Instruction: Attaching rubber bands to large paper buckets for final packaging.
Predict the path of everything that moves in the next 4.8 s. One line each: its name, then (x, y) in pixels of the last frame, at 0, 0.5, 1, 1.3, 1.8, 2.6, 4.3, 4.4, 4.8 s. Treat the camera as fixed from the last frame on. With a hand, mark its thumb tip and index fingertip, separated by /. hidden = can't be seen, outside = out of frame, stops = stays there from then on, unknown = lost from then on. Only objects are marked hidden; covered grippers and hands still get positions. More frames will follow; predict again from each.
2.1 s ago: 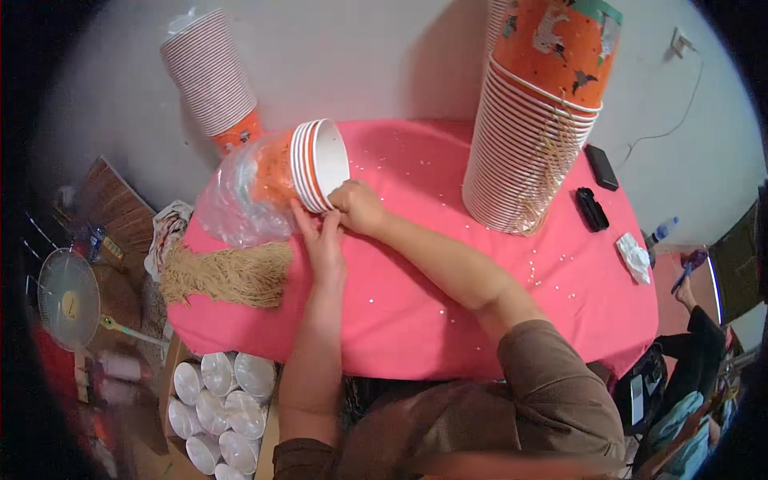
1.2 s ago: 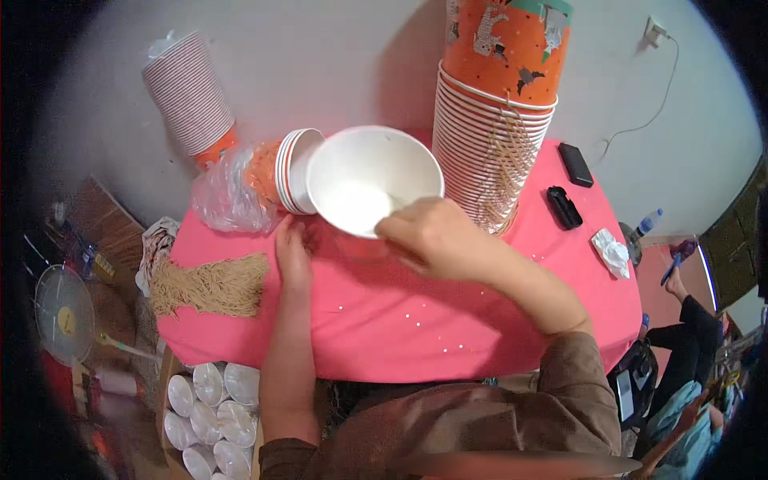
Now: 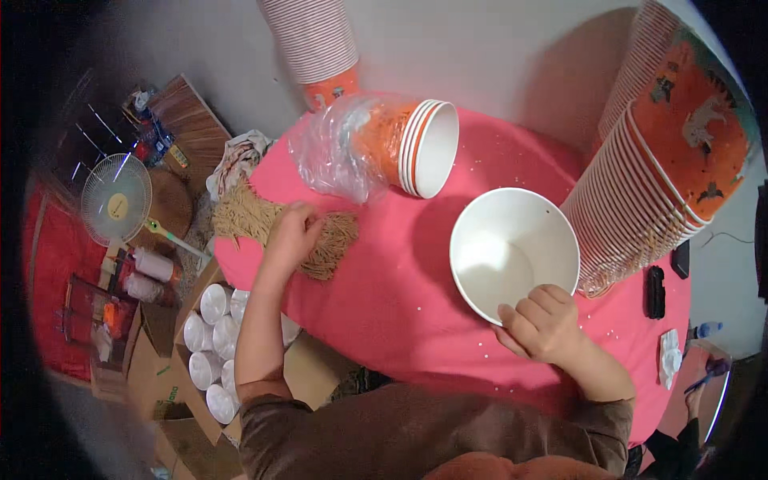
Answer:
piece of tan twine: hidden hidden (379, 302) (384, 298) (387, 302) (394, 294) (501, 296) (506, 293) (488, 288)
left hand: (320, 222)/(316, 218) (321, 237)/(319, 236) (462, 361)/(470, 351) (468, 340)/(461, 304) (464, 332)/(461, 330) (459, 304)/(452, 303) (476, 301)/(480, 292) (480, 302)/(484, 293) (475, 292)/(475, 289)
right hand: (500, 325)/(507, 312) (499, 323)/(504, 309) (496, 323)/(501, 303) (491, 348)/(486, 323) (492, 338)/(491, 327) (508, 303)/(507, 294) (542, 326)/(541, 320) (537, 324)/(536, 319) (520, 286)/(520, 270)

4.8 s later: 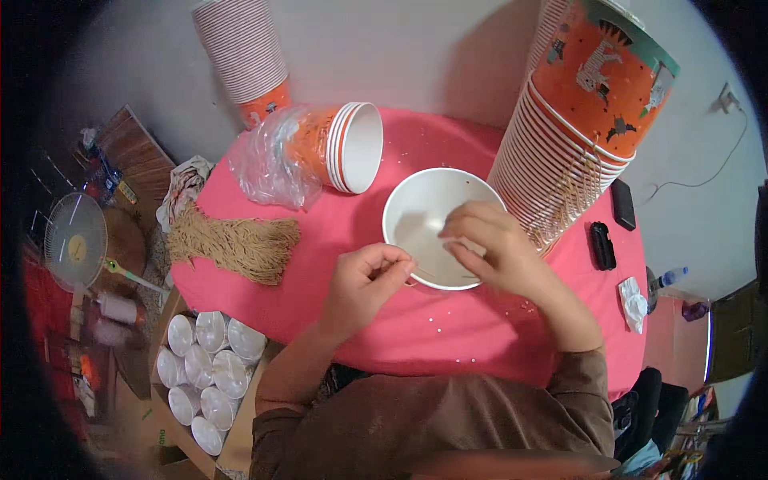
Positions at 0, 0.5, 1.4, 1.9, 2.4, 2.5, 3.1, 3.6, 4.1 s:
piece of tan twine: (422, 262) (428, 262) (418, 280) (443, 305) (417, 288) (410, 278) (404, 268) (411, 279) (415, 275)
left hand: (410, 267)/(410, 265) (401, 269)/(404, 266) (413, 286)/(412, 282) (408, 282)/(410, 276) (397, 278)/(396, 277) (396, 274)/(397, 274) (399, 273)/(399, 273) (402, 278)/(405, 282) (398, 277)/(404, 279)
right hand: (451, 254)/(447, 237) (451, 264)/(454, 256) (426, 281)/(430, 272) (420, 284)/(429, 292) (418, 281)/(429, 275) (414, 291)/(418, 277) (415, 283)/(410, 268) (422, 286)/(418, 274) (432, 283)/(433, 272)

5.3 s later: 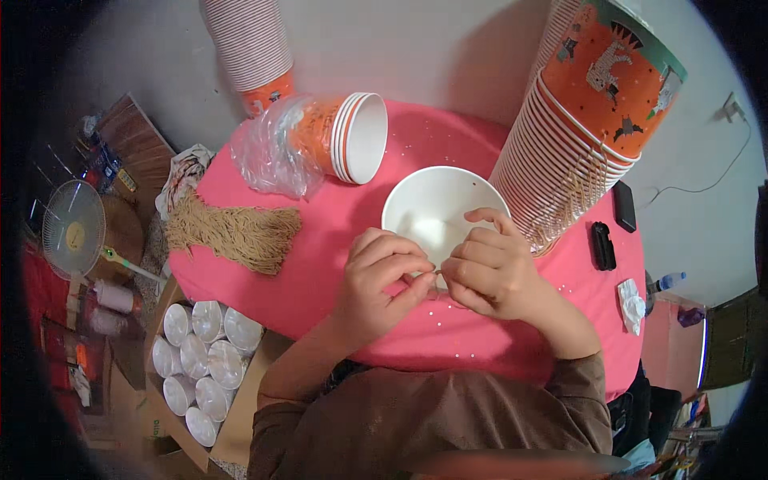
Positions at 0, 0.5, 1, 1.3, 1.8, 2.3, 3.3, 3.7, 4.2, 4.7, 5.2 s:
orange paper bucket with white inside: (444, 226) (444, 226) (447, 225) (449, 223) (438, 207) (430, 211) (448, 214) (453, 212) stops
piece of tan twine: (437, 272) (432, 275) (472, 249) (473, 250) (424, 209) (443, 163) (454, 195) (435, 203) (445, 204) (448, 205) (451, 207)
left hand: (426, 277)/(426, 264) (420, 276)/(417, 271) (412, 279)/(410, 274) (433, 302)/(434, 277) (398, 257)/(406, 246) (398, 288)/(407, 293) (418, 276)/(421, 258) (409, 289)/(422, 275) stops
right hand: (451, 278)/(450, 272) (446, 284)/(448, 267) (534, 223)/(544, 217) (523, 230)/(531, 226) (473, 255)/(465, 248) (498, 165)/(492, 156) (469, 246)/(468, 242) (458, 277)/(460, 271) (454, 284)/(461, 278) (459, 289)/(464, 284) (457, 287)/(457, 283)

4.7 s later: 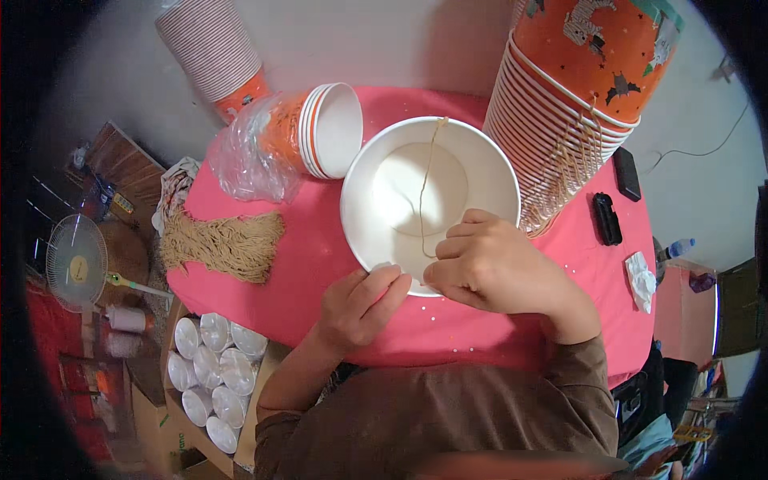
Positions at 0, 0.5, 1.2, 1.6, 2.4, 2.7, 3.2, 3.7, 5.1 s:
orange paper bucket with white inside: (430, 205) (430, 207) (426, 203) (416, 199) (405, 202) stops
piece of tan twine: (422, 194) (428, 196) (428, 194) (415, 207) (407, 177) (401, 178) (407, 174) (405, 170) (394, 191)
left hand: (393, 294)/(404, 277) (393, 295)/(407, 275) (403, 269)/(400, 262) (334, 245)/(336, 239) (364, 245)/(367, 224) (355, 233)/(366, 227) (371, 242)/(327, 178) (373, 247)/(350, 202) (363, 246)/(366, 243)
right hand: (444, 286)/(448, 280) (442, 283)/(442, 279) (433, 274)/(426, 263) (437, 237)/(434, 228) (379, 248)/(372, 240) (389, 243)/(375, 234) (356, 262)/(352, 243) (374, 235)/(378, 232) (401, 239)/(398, 231)

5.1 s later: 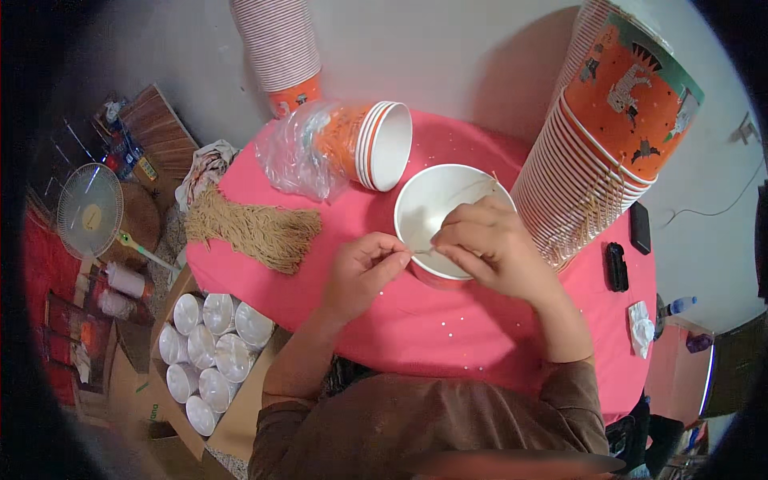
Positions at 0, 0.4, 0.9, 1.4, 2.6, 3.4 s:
piece of tan twine: (444, 210) (452, 203) (451, 201) (450, 201) (441, 221) (465, 233)
right hand: (446, 252)/(446, 244) (428, 257)/(428, 253) (423, 250)/(428, 253) (418, 263)/(420, 249) (455, 264)/(451, 245) (512, 222)/(516, 207)

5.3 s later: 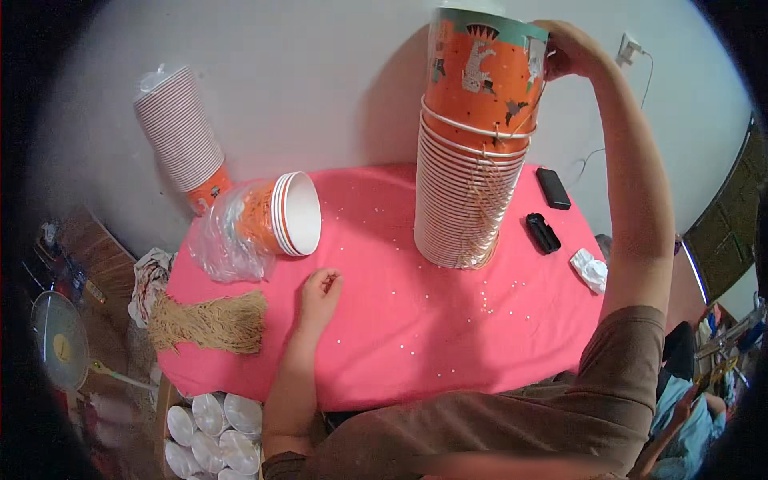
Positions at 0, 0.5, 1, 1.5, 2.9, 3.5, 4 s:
orange paper bucket with white inside: (300, 214) (300, 214) (307, 204) (335, 210) (363, 276) (359, 297) (358, 288)
left hand: (341, 277)/(341, 273) (320, 265)/(317, 259) (300, 262)/(278, 231) (307, 261)/(281, 228) (299, 270)/(316, 252) (326, 285)/(325, 271) (245, 286)/(242, 285)
right hand: (532, 22)/(527, 38) (519, 70)/(518, 46) (298, 249)/(295, 243) (354, 244)/(352, 238) (399, 305)/(391, 300) (391, 328)/(392, 320) (371, 328)/(378, 318)

